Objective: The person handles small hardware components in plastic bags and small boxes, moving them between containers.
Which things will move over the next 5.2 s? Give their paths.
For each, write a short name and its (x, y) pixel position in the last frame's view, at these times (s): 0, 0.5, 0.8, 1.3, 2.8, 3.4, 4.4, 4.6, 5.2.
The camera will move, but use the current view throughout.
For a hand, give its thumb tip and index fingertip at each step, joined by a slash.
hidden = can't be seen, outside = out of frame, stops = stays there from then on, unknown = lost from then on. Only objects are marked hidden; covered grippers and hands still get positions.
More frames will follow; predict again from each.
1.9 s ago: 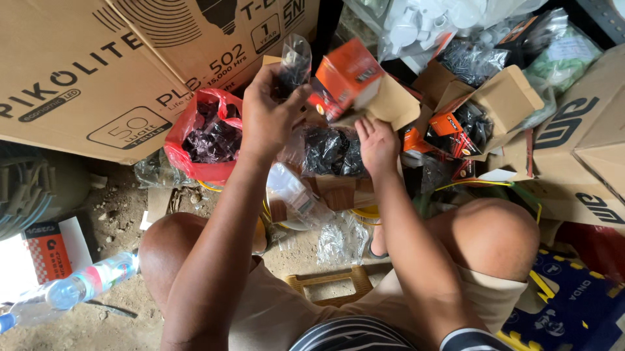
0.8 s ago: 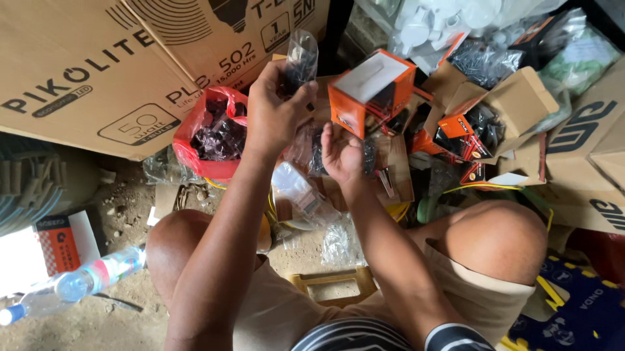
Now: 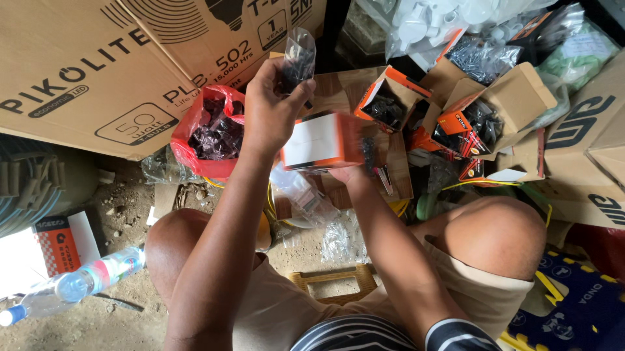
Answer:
small clear plastic bag of black screws: (297, 61) (291, 56) (301, 62) (310, 66) (328, 100) (340, 119) (359, 115) stops
orange and white cardboard screw box: (320, 141) (314, 117) (341, 74) (336, 92) (331, 89) stops
left hand: (312, 82)/(302, 74) (307, 77)/(293, 74) (318, 87)/(308, 67) (321, 91)/(314, 67) (339, 120)/(334, 90) (353, 135)/(349, 113) (363, 129)/(362, 109) (363, 131)/(361, 112) (363, 131)/(369, 96)
right hand: (343, 120)/(324, 120) (349, 131)/(343, 127) (398, 90)/(388, 97) (360, 79)/(362, 96) (348, 153)/(351, 152) (390, 76)/(384, 69) (366, 93)/(368, 91) (386, 77)/(378, 73) (344, 162)/(345, 151)

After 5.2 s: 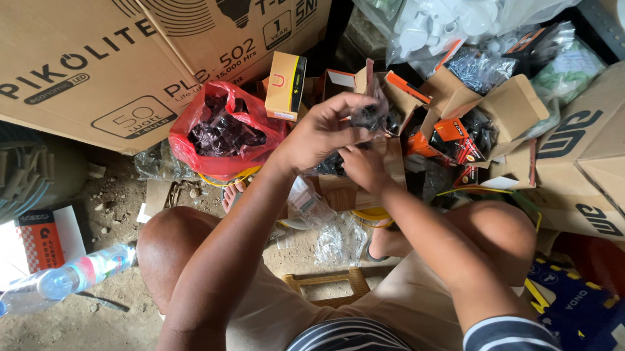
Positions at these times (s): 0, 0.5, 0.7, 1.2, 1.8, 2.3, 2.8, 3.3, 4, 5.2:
small clear plastic bag of black screws: (369, 113) (366, 108) (359, 110) (356, 112) (370, 129) (370, 113) (375, 117) (370, 115) (349, 111) (351, 113)
left hand: (370, 132)/(377, 98) (363, 120)/(370, 97) (357, 114)/(363, 93) (354, 108)/(361, 92) (375, 142)/(383, 127) (365, 128)/(373, 103) (369, 140)/(378, 103) (363, 135)/(371, 101) (343, 123)/(352, 94) (348, 132)/(355, 101)
right hand: (344, 165)/(344, 154) (340, 168)/(339, 156) (338, 162)/(341, 154) (359, 128)/(367, 129) (395, 125)/(391, 120) (394, 96)/(389, 95) (342, 165)/(346, 156) (341, 161)/(343, 160) (346, 157)/(347, 154) (372, 96)/(376, 99)

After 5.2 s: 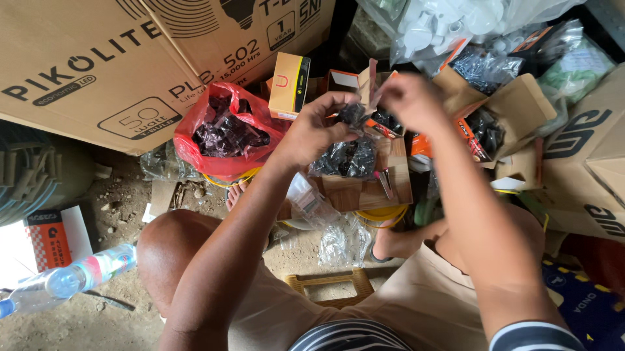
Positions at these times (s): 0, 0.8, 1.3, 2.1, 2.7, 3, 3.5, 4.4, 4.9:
small clear plastic bag of black screws: (353, 113) (361, 123) (360, 116) (356, 116) (350, 113) (345, 112) (371, 125) (369, 138) (372, 136)
left hand: (351, 132)/(357, 101) (358, 140)/(367, 115) (356, 131)/(364, 105) (353, 130)/(361, 106) (348, 125)/(355, 101) (344, 123)/(351, 100) (362, 143)/(371, 121) (369, 150)/(379, 129) (369, 150)/(377, 128)
right hand: (375, 96)/(379, 99) (382, 107)/(381, 102) (363, 145)/(367, 148) (343, 165)/(347, 167) (360, 143)/(361, 138) (387, 123)/(387, 117) (413, 119)/(411, 117) (401, 126)/(399, 127) (405, 122)/(402, 122)

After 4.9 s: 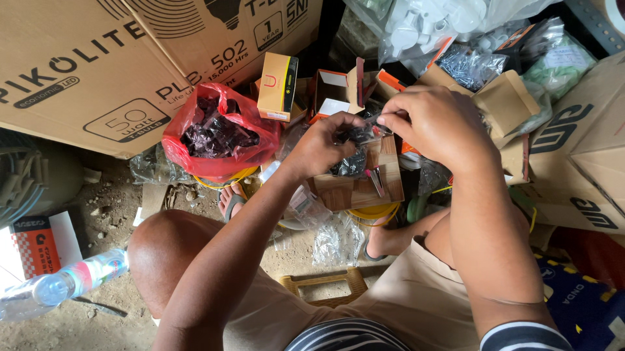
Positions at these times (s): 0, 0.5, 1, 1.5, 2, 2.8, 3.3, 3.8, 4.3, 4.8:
small clear plastic bag of black screws: (359, 133) (358, 130) (347, 113) (343, 110) (343, 111) (346, 111) (352, 111) (352, 109) (352, 110) (338, 112)
left hand: (357, 147)/(365, 125) (354, 146)/(362, 123) (345, 125)/(349, 102) (341, 123)/(345, 99) (340, 124)/(344, 101) (340, 127)/(345, 105) (343, 126)/(348, 101) (345, 126)/(350, 101) (344, 128)/(348, 103) (336, 123)/(340, 99)
right hand: (390, 117)/(388, 118) (383, 118)/(380, 117) (361, 133)/(365, 139) (333, 167)/(331, 156) (335, 161)/(341, 158) (364, 104)/(364, 100) (376, 112)/(374, 107) (375, 92)/(374, 90) (377, 92)/(370, 82) (339, 165)/(342, 159)

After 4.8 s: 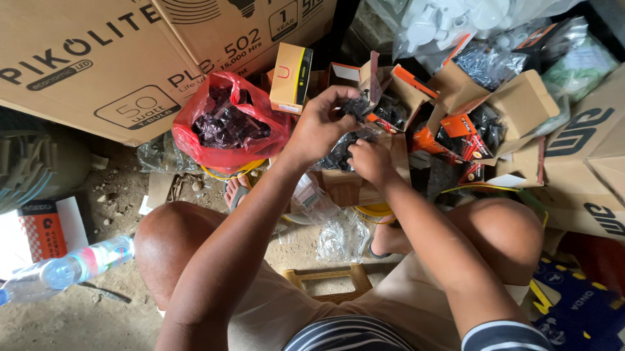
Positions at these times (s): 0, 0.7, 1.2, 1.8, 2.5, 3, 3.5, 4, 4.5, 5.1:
small clear plastic bag of black screws: (355, 106) (355, 104) (364, 104) (380, 124) (385, 128) (384, 129) (386, 112) (370, 101) (376, 114) (380, 112)
left hand: (352, 117)/(358, 93) (353, 117)/(357, 91) (356, 120)/(361, 96) (370, 134)/(382, 114) (387, 140)/(394, 118) (385, 136)/(393, 120) (384, 120)/(385, 112) (359, 88)/(367, 93) (367, 92)/(378, 97) (372, 89)/(379, 92)
right hand: (349, 161)/(352, 155) (352, 151)/(354, 156) (402, 95)/(405, 90) (393, 133)/(393, 105) (408, 126)/(403, 120) (405, 128)/(403, 124) (408, 111)/(409, 97) (407, 97)/(405, 72) (393, 110)/(389, 99) (395, 104)/(395, 95)

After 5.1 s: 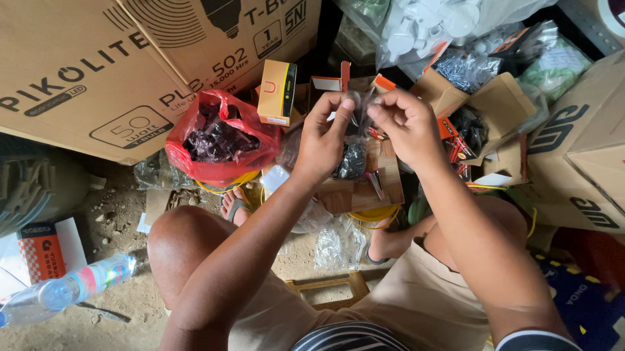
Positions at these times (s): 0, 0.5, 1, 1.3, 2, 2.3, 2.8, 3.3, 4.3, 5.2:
small clear plastic bag of black screws: (357, 121) (360, 123) (361, 131) (363, 132) (359, 134) (363, 134) (363, 136) (361, 136) (359, 131) (348, 126)
left hand: (347, 100)/(354, 102) (350, 103)/(353, 105) (351, 111)/(351, 106) (347, 112)/(356, 107) (351, 115)/(350, 110) (353, 115)/(354, 107) (347, 119)/(355, 114) (353, 120)/(355, 114) (354, 119)/(356, 118) (340, 118)/(343, 118)
right hand: (372, 112)/(372, 104) (376, 107)/(376, 101) (378, 109)/(377, 105) (383, 111)/(376, 108) (378, 119)/(374, 113) (381, 116)/(379, 110) (384, 119)/(379, 114) (384, 120)/(377, 122) (377, 124)/(374, 120) (367, 180)/(379, 180)

